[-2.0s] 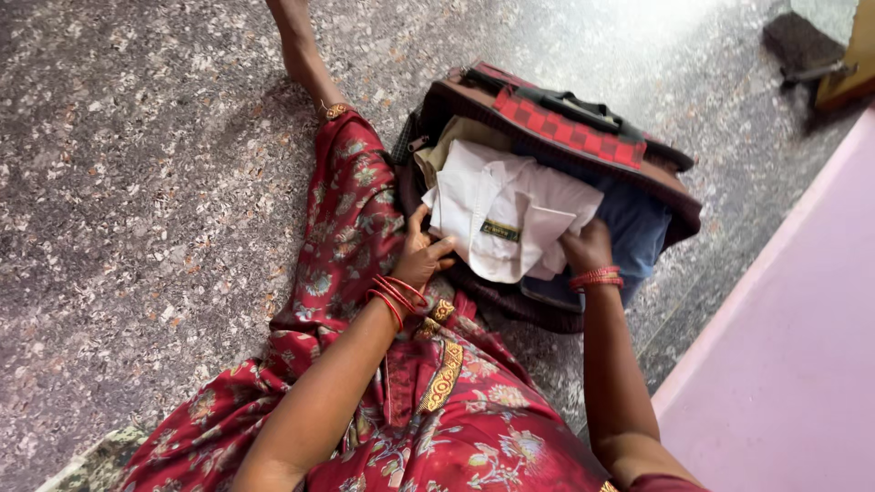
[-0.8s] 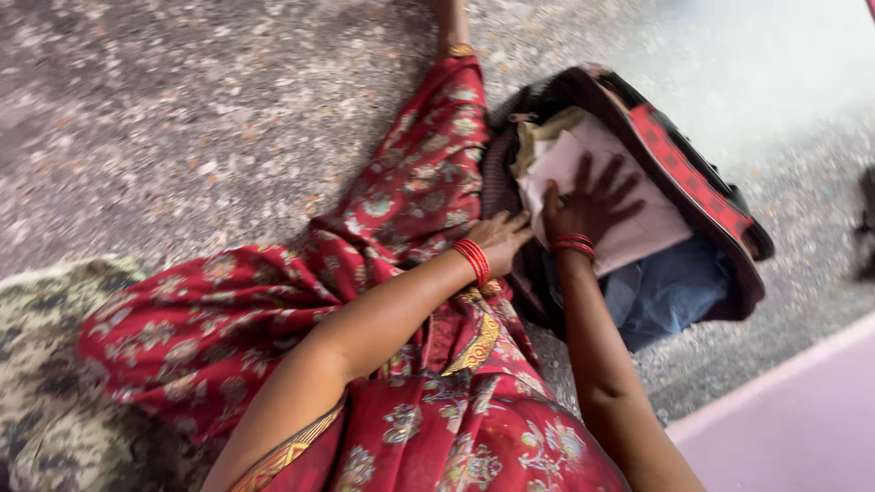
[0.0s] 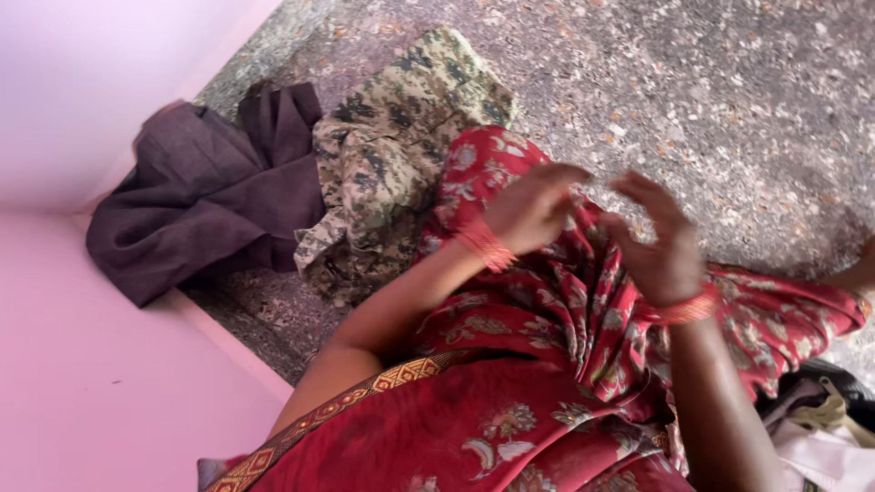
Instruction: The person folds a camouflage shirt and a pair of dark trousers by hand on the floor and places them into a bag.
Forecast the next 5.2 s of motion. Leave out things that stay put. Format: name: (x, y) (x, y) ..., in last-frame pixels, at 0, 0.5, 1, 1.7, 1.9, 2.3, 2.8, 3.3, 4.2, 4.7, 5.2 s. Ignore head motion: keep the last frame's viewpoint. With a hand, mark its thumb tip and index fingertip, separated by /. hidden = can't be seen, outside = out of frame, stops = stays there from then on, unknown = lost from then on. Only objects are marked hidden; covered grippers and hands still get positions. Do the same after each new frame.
camouflage shirt: (390, 157) (392, 153) (661, 49) (707, 165) (707, 159) (693, 147) (657, 86) (646, 112) (755, 187) (748, 210) (668, 159)
left hand: (570, 203)/(596, 180) (373, 197)/(367, 181) (625, 13)/outside (586, 161)/(586, 160) (585, 194)/(576, 201) (608, 153)/(591, 119) (599, 120)/(610, 147) (639, 205)/(614, 141) (653, 159)/(659, 141) (599, 134)/(598, 119) (591, 136)/(560, 140)
right hand: (609, 217)/(620, 188) (420, 273)/(402, 248) (630, 192)/(685, 161) (707, 254)/(718, 239) (759, 246)/(833, 228) (692, 229)/(692, 235) (720, 105)/(696, 99) (614, 214)/(641, 191) outside outside (712, 209)/(786, 191)

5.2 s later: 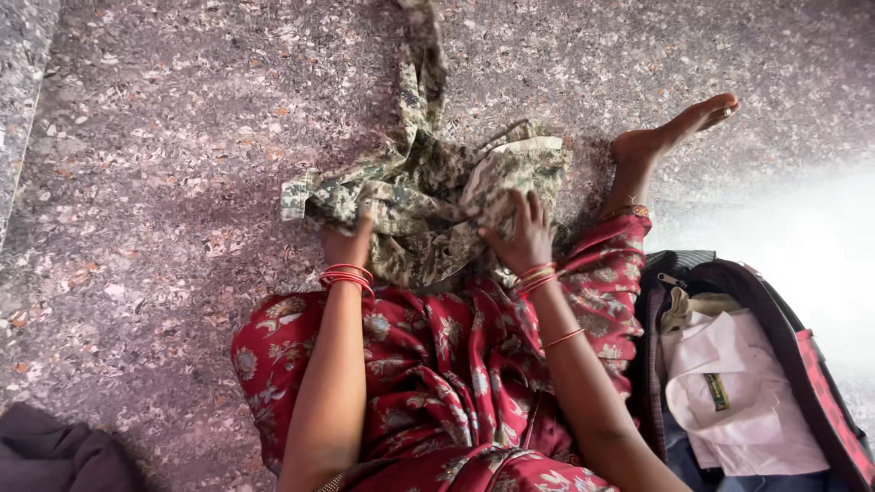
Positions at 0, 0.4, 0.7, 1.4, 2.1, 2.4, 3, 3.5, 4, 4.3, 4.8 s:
camouflage shirt: (431, 194) (463, 189) (450, 195) (414, 209) (495, 77) (554, 15) (457, 127) (480, 124) (470, 124) stops
left hand: (355, 213)/(336, 223) (337, 215)/(309, 203) (314, 212)/(285, 206) (206, 257)/(133, 219) (38, 1)/outside (44, 69)/(85, 91) (425, 269)/(397, 259) (417, 229)/(447, 228) (427, 242)/(430, 238) (431, 243)/(431, 231) (408, 240)/(379, 206)
right hand: (484, 228)/(521, 187) (655, 179)/(640, 165) (678, 179)/(661, 161) (673, 223)/(692, 208) (818, 75)/(807, 77) outside (473, 272)/(473, 261) (432, 280)/(437, 255) (518, 217)/(489, 218) (441, 297)/(464, 260) (436, 282)/(426, 260)

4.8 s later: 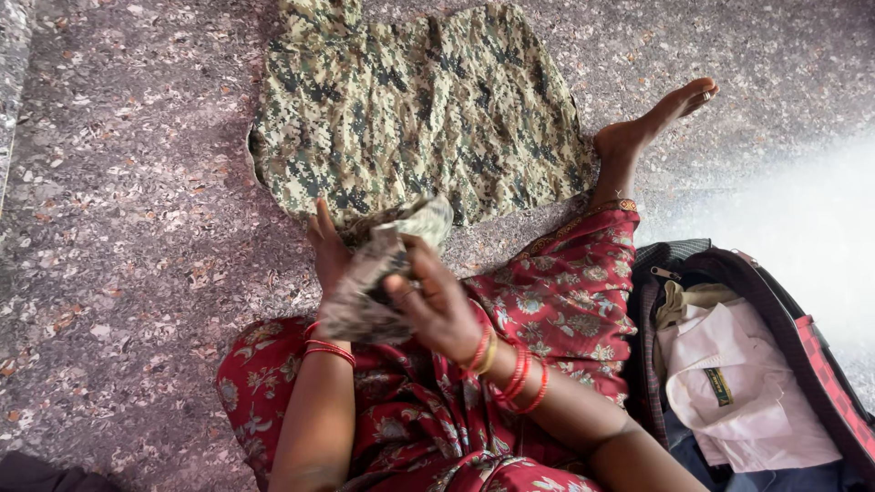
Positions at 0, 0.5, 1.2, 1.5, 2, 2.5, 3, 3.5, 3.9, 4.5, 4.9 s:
camouflage shirt: (414, 123) (410, 127) (407, 134) (405, 144) (403, 177) (398, 179) (381, 169) (376, 178) (392, 185) (388, 185) (388, 194)
left hand: (375, 242)/(345, 211) (356, 265)/(337, 229) (304, 230)/(301, 226) (300, 240)/(296, 237) (292, 229)/(281, 225) (305, 261)/(284, 247) (299, 262)/(294, 247) (296, 258)/(292, 243) (315, 259)/(282, 248) (334, 249)/(324, 234) (307, 249)/(298, 244)
right hand: (388, 285)/(379, 263) (491, 200)/(504, 171) (538, 221)/(539, 204) (562, 207)/(563, 205) (543, 176)/(548, 162) (522, 195)/(557, 170) (326, 197)/(302, 179) (425, 128)/(417, 120) (509, 213)/(516, 205) (477, 138)/(502, 136) (532, 175)/(536, 169)

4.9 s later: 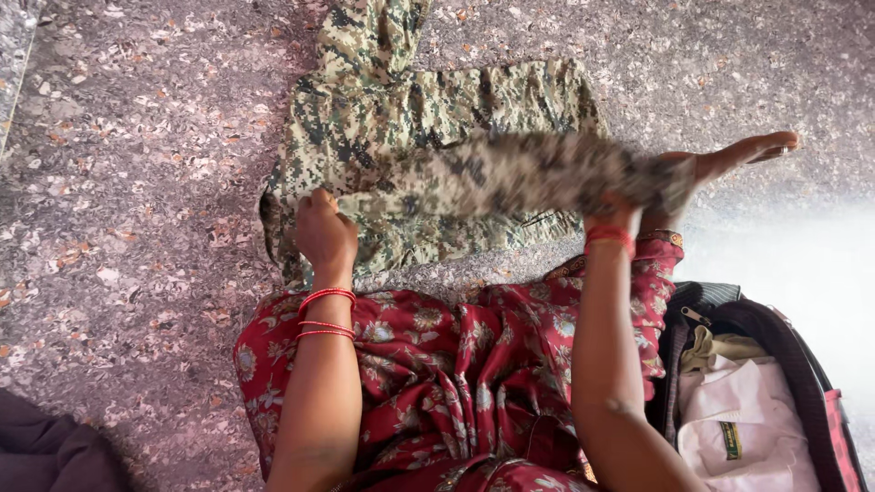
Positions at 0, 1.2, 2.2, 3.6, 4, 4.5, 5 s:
camouflage shirt: (440, 164) (419, 160) (417, 158) (416, 144) (423, 139) stops
left hand: (340, 211)/(331, 204) (339, 202)/(290, 182) (344, 213)/(300, 190) (291, 212)/(270, 189) (407, 222)/(390, 178) (409, 213)/(407, 206) (417, 202)/(404, 203)
right hand: (601, 175)/(603, 167) (568, 243)/(589, 226) (621, 201)/(622, 193) (600, 204)/(605, 190) (474, 187)/(496, 165) (494, 195)/(520, 168) (389, 30)/(425, 13)

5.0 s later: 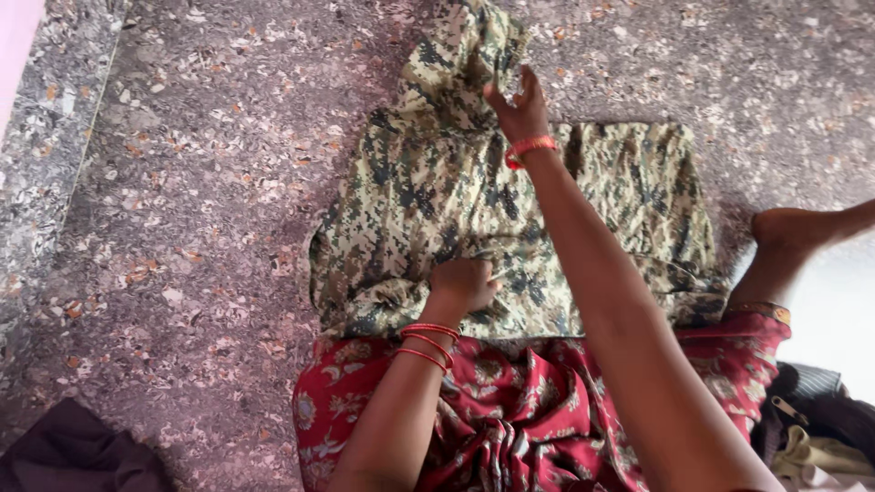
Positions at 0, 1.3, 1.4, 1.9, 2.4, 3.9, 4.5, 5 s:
camouflage shirt: (513, 225) (499, 269) (496, 269) (499, 288) (498, 273) (510, 277) (450, 272) (450, 272)
left hand: (497, 285)/(480, 279) (395, 209)/(397, 218) (391, 217)/(395, 222) (400, 298)/(362, 314) (381, 221)/(371, 230) (408, 252)/(394, 254) (394, 234)/(387, 231) (431, 248)/(399, 222)
right hand: (488, 88)/(530, 69) (657, 165)/(697, 149) (686, 176)/(730, 162) (646, 261)/(694, 233) (592, 207)/(621, 183) (856, 275)/outside (634, 255)/(654, 240) (478, 259)/(508, 223)

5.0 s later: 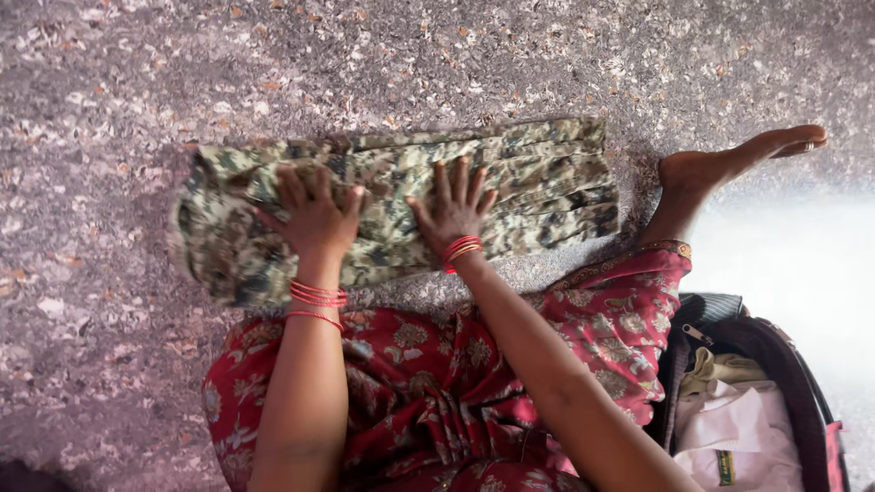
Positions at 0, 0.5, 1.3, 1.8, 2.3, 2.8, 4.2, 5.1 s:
left hand: (358, 189)/(323, 166) (398, 206)/(355, 165) (397, 229)/(364, 170) (402, 242)/(355, 171) (407, 227)/(361, 170) (393, 217)/(346, 175) (378, 223)/(359, 186) (405, 222)/(401, 187)
right hand: (410, 199)/(437, 160) (420, 215)/(454, 175) (400, 192)/(406, 172) (509, 176)/(539, 149) (561, 161)/(592, 145) (489, 172)/(493, 133) (388, 215)/(406, 177) (400, 246)/(421, 205)

